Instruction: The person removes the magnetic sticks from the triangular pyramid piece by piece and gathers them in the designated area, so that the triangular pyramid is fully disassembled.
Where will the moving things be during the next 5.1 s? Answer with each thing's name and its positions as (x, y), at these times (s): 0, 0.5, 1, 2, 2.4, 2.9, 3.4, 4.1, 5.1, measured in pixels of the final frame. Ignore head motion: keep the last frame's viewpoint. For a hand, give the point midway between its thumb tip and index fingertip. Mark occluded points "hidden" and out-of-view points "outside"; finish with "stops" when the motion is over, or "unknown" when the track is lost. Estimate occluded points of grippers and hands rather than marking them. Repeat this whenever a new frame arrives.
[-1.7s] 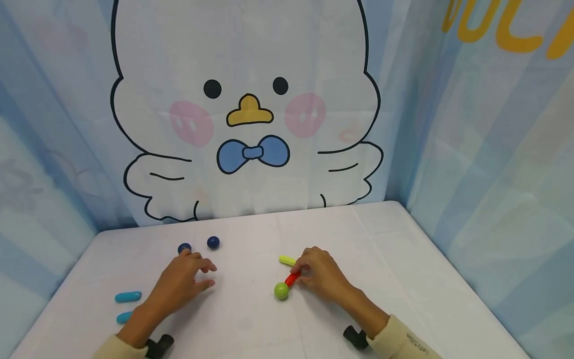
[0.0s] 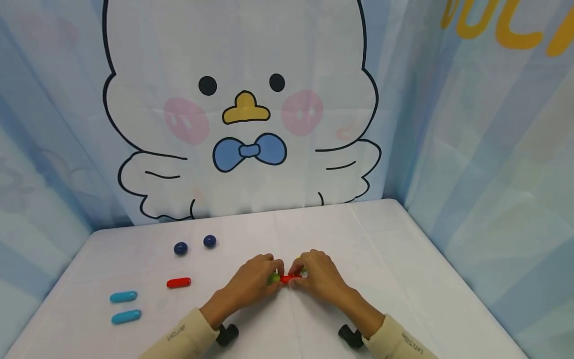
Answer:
green magnetic ball: (274, 279) (262, 268) (242, 247) (233, 232) (232, 235) (227, 240) (221, 246) stops
red magnetic stick: (291, 279) (290, 281) (290, 281) (290, 281) (290, 282) (291, 284) (292, 283) (293, 281) (246, 275)
left hand: (283, 280) (272, 270) (252, 248) (241, 233) (243, 231) (263, 243) (291, 276) (297, 281) (252, 278)
right hand: (291, 279) (292, 279) (295, 279) (294, 279) (297, 275) (307, 275) stops

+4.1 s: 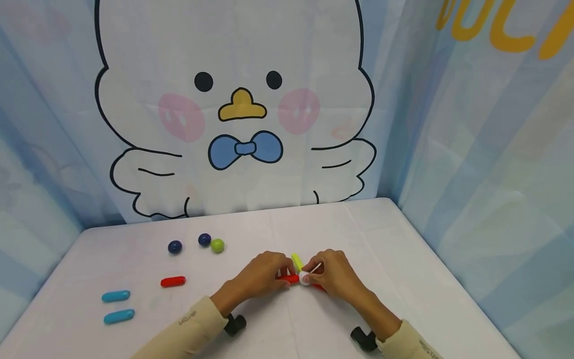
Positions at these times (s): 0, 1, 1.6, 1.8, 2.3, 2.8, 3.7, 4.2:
red magnetic stick: (289, 279) (242, 274) (195, 294) (185, 298) stops
yellow-green magnetic stick: (298, 262) (296, 263) (295, 263) (295, 264) (293, 265) (290, 269) (290, 277) (277, 280)
red magnetic stick: (318, 286) (317, 286) (318, 285) (317, 285) (317, 278) (319, 275) stops
left hand: (293, 279) (248, 276) (202, 295) (192, 299) (190, 302) (238, 290) (291, 276) (277, 279)

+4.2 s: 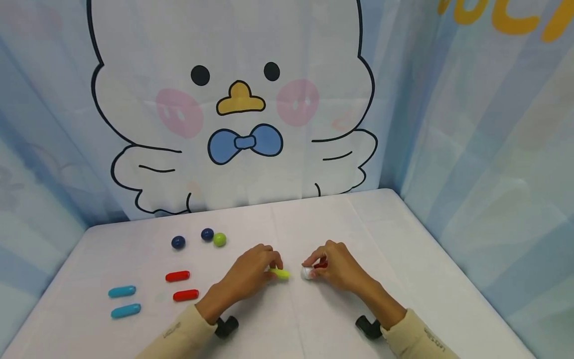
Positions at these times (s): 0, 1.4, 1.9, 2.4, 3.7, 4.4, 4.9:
yellow-green magnetic stick: (280, 273) hidden (219, 270) stops
white magnetic ball: (308, 272) (307, 270) (305, 270) (306, 269) (239, 230) stops
red magnetic stick: (322, 265) (322, 270) (321, 271) (321, 272) (321, 273) (304, 277) (246, 287)
left hand: (280, 273) (236, 266) (296, 267) (312, 270) (249, 230) (243, 230) (242, 229)
right hand: (308, 269) (321, 267) (323, 270) (322, 271) (322, 271) (305, 277) (249, 286)

